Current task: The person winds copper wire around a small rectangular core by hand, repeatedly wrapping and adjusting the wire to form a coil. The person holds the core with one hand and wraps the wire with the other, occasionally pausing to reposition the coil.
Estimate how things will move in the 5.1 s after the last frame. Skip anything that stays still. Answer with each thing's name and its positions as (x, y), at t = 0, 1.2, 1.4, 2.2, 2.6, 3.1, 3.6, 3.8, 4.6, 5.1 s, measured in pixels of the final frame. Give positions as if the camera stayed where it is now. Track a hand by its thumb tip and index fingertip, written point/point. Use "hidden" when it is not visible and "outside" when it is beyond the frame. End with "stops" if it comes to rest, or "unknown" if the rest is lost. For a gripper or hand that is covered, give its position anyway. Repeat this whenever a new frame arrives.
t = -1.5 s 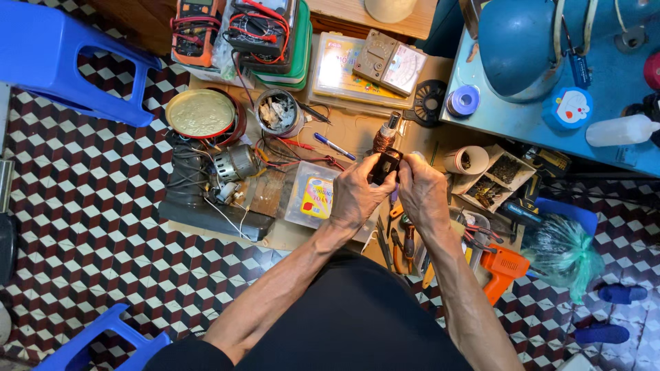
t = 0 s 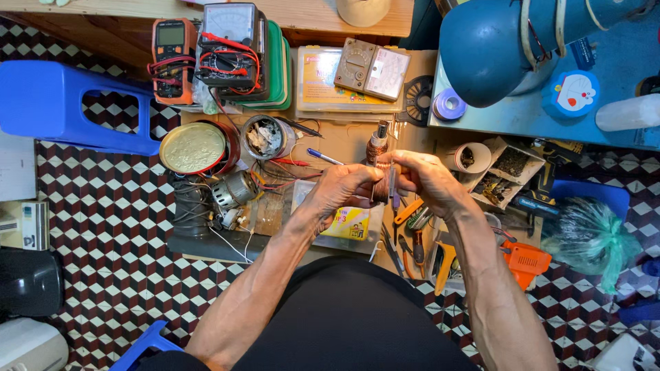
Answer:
black rectangular bobbin wound with copper wire: (386, 185) (386, 202) (371, 202) (377, 199) (368, 206) (378, 203) (391, 168) (389, 166) (393, 146) (396, 149)
left hand: (376, 173)/(380, 182) (380, 208)/(386, 193) (364, 190)/(374, 193) (368, 186)/(378, 193) (359, 188)/(374, 199) (359, 184)/(380, 221) (387, 181)/(384, 163) (385, 173)/(388, 161) (389, 146)/(396, 139) (386, 146)/(394, 144)
right hand: (397, 153)/(380, 161) (407, 144)/(400, 148) (408, 149)/(416, 134) (397, 201)/(389, 171) (393, 231)/(391, 183) (397, 211)/(390, 190) (410, 177)/(403, 191) (405, 175)/(396, 185) (406, 184)/(403, 187) (407, 184)/(404, 188)

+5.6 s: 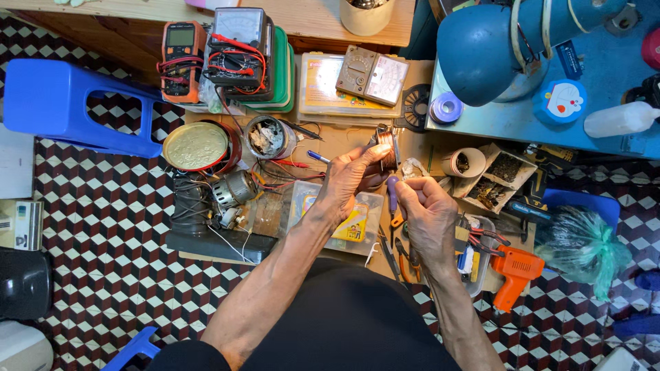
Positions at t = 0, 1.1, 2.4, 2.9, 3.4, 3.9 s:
black rectangular bobbin wound with copper wire: (388, 151) (391, 154) (391, 176) (372, 207) stops
left hand: (380, 147)/(387, 146) (382, 147)/(389, 150) (380, 164)/(389, 170) (364, 209)/(371, 197) (365, 219)/(372, 198) (369, 223)/(371, 198)
right hand: (400, 184)/(396, 189) (404, 186)/(400, 192) (403, 185)/(397, 183) (391, 166)/(393, 164) (390, 171)/(393, 172) (391, 178)/(393, 179)

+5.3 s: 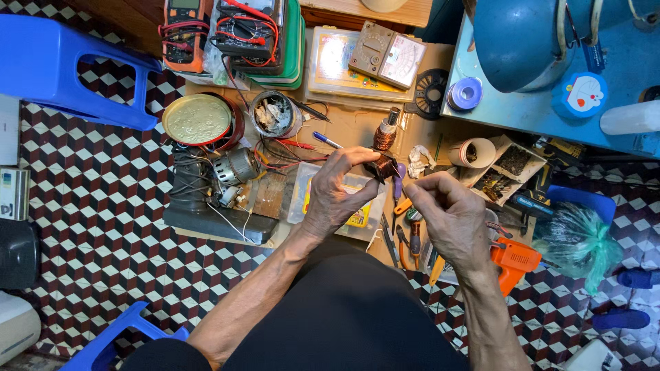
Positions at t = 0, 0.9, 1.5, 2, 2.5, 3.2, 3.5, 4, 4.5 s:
black rectangular bobbin wound with copper wire: (382, 168) (396, 159) (400, 156) (404, 157) (403, 158) (400, 166) (404, 195) (396, 191) (394, 189)
left hand: (377, 182)/(375, 154) (390, 160)/(393, 151) (391, 153)/(398, 148) (394, 154)/(401, 156) (393, 155)/(401, 155) (388, 162)/(399, 163) (394, 198)/(401, 182) (388, 198)/(392, 179) (387, 196)/(390, 178)
right hand: (410, 190)/(412, 192) (407, 193)/(406, 197) (410, 192)/(408, 198) (412, 191)/(407, 193) (413, 190)/(410, 191) (409, 179)/(404, 177) (418, 151)/(416, 151) (414, 159)/(416, 160) (411, 156)/(414, 160)

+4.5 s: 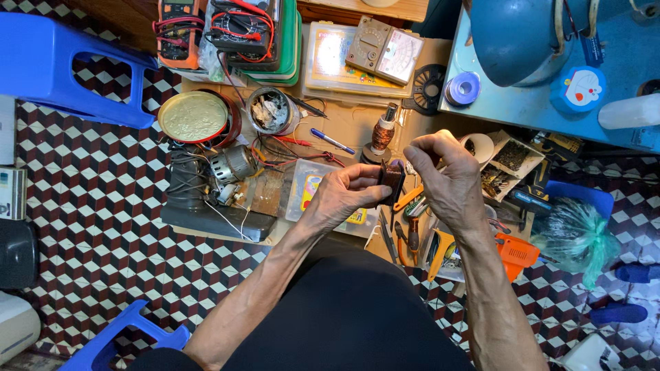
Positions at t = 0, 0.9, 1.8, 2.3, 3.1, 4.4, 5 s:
black rectangular bobbin wound with copper wire: (391, 184) (392, 143) (391, 147) (390, 198) (388, 203) (386, 198) (380, 151)
left hand: (384, 191)/(387, 173) (384, 144)/(390, 136) (383, 148)/(388, 137) (380, 203)/(388, 187) (381, 213)/(386, 192) (378, 201)/(382, 183) (374, 155)/(377, 143)
right hand: (408, 152)/(411, 155) (397, 196)/(395, 198) (396, 196)/(393, 197) (403, 151)/(399, 146) (405, 155)/(407, 155) (402, 160)/(407, 161) (397, 192)/(396, 188)

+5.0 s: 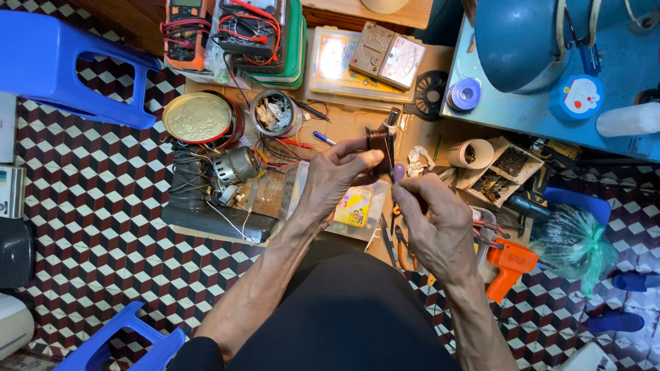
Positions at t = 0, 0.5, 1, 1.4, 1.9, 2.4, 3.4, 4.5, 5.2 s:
black rectangular bobbin wound with copper wire: (381, 151) (410, 113) (409, 116) (413, 127) (403, 183) (398, 183) (395, 116) (402, 174) (392, 176)
left hand: (376, 156)/(377, 144) (402, 122)/(404, 99) (400, 126)/(403, 102) (405, 135)/(414, 114) (395, 197)/(400, 168) (388, 196)/(389, 170) (386, 124)/(388, 107) (391, 183)/(391, 156) (384, 183)/(384, 159)
right hand: (397, 192)/(397, 188) (410, 177)/(408, 175) (409, 172)/(407, 167) (414, 167)/(407, 159) (451, 109)/(447, 99) (428, 118)/(427, 113) (404, 191)/(401, 187) (415, 128)/(409, 123) (416, 130)/(418, 124)

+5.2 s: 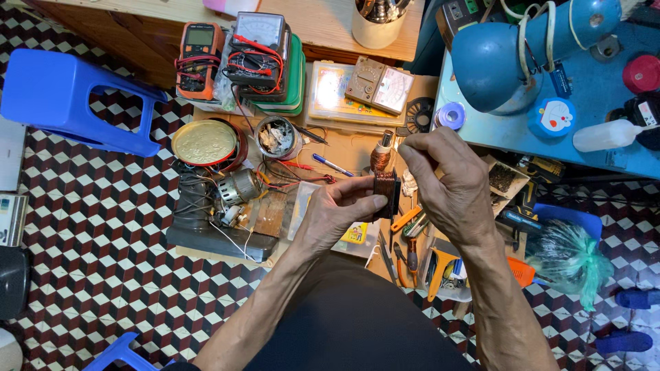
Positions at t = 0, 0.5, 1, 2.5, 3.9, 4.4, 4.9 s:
black rectangular bobbin wound with copper wire: (387, 195) (385, 194) (381, 156) (386, 154) (388, 201) stops
left hand: (379, 201)/(379, 180) (377, 198)/(378, 179) (374, 162)/(378, 149) (378, 161)/(381, 144) (382, 210)/(383, 190) stops
right hand: (405, 151)/(407, 146) (403, 158)/(407, 155) (391, 208)/(392, 203) (389, 206)/(387, 198) (401, 147)/(399, 138) (402, 151)/(398, 145) (405, 151)/(403, 144)

